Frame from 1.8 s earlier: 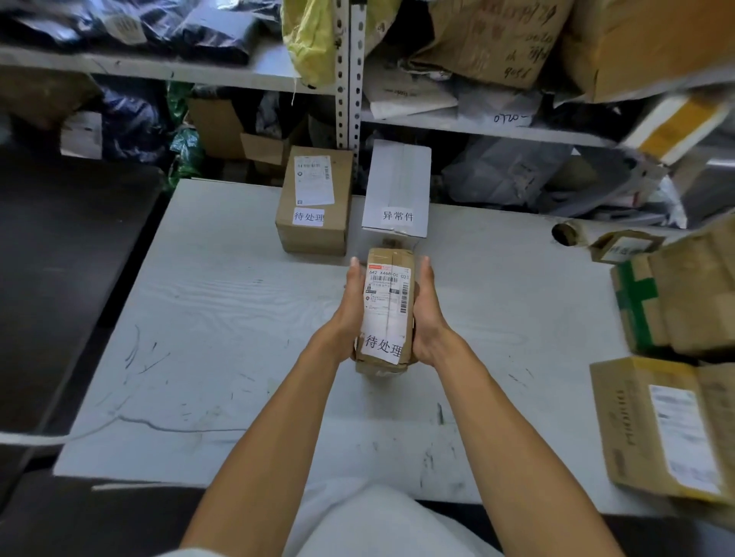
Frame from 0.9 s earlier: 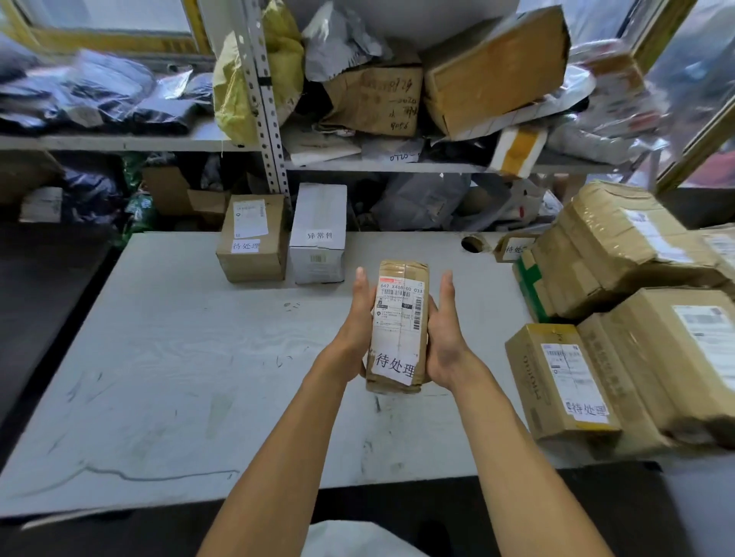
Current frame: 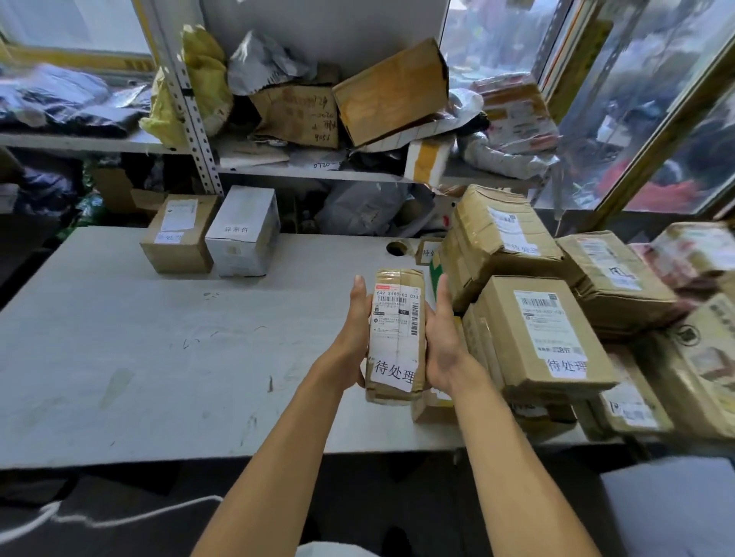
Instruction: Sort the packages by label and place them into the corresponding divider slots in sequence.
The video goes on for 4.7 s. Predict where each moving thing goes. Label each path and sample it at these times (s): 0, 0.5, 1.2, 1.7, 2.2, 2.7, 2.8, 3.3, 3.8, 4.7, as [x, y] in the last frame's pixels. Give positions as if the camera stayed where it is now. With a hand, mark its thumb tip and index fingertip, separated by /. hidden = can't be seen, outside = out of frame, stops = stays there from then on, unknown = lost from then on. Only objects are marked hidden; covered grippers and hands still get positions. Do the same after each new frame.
narrow taped cardboard box with red-marked label: [396, 335] [445, 325] [463, 348] stops
wide brown cardboard box with two white labels: [180, 232] [180, 232] [180, 232] [180, 232] [180, 232] [180, 232] [180, 232] [180, 232] [180, 232] [159, 237]
left hand: [359, 276]/[400, 296] [420, 274]/[451, 290] [456, 277]/[452, 292] [436, 286]/[440, 303] [213, 308]/[214, 302] [33, 313]/[30, 294] [31, 300]/[28, 282] [73, 229]/[78, 223] [103, 193]/[113, 195] [110, 207]/[139, 212]
right hand: [439, 277]/[385, 293] [491, 255]/[433, 281] [501, 253]/[468, 257] [456, 265]/[444, 258] [274, 301]/[303, 266] [122, 308]/[162, 268] [116, 300]/[156, 263] [135, 230]/[172, 216] [168, 189]/[198, 191] [166, 193]/[161, 215]

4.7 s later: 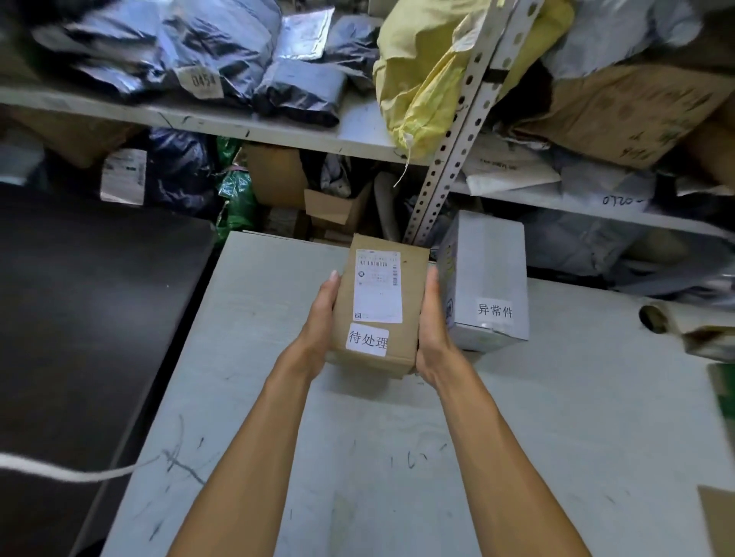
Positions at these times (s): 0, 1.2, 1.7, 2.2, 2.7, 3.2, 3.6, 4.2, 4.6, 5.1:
wide brown cardboard box with two white labels: [380, 304] outside outside outside outside outside outside outside stops
left hand: [338, 274]/[375, 282] outside unknown

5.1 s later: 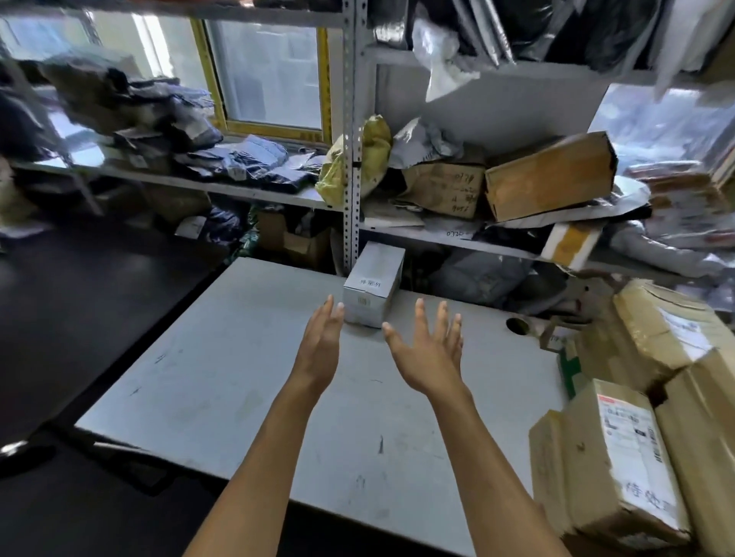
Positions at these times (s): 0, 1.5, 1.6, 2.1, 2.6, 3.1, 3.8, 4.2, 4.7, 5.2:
white taped box: [374, 283] [374, 271] [373, 271] [378, 273] [414, 304] [464, 407] outside outside hidden hidden
left hand: [340, 304]/[332, 292] [349, 250]/[361, 263] [351, 250]/[365, 265] [352, 248]/[374, 261] [389, 272]/[414, 290] [432, 352]/[464, 384] outside outside unknown
right hand: [386, 322]/[422, 297] [403, 257]/[386, 261] [401, 256]/[383, 262] [411, 258]/[387, 266] [459, 297]/[429, 290] [540, 415]/[513, 386] outside unknown

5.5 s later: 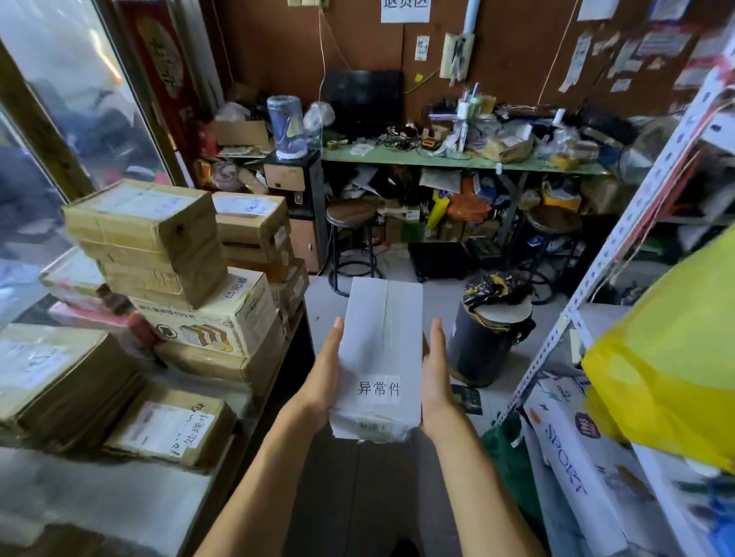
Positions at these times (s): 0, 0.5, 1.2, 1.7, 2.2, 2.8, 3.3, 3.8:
white taped box: [379, 358] [410, 273] [388, 215] [334, 157] [242, 110] [152, 142] [165, 179] [166, 178]
left hand: [341, 319]/[377, 336] [378, 244]/[404, 258] [363, 193]/[381, 206] [306, 129]/[311, 143] [217, 76]/[204, 95] [114, 118]/[130, 131] [127, 156]/[143, 171] [131, 158]/[157, 173]
right hand: [430, 322]/[385, 329] [449, 247]/[412, 252] [412, 188]/[385, 199] [351, 120]/[331, 140] [248, 70]/[231, 79] [153, 108]/[134, 122] [163, 149]/[148, 168] [165, 152]/[151, 174]

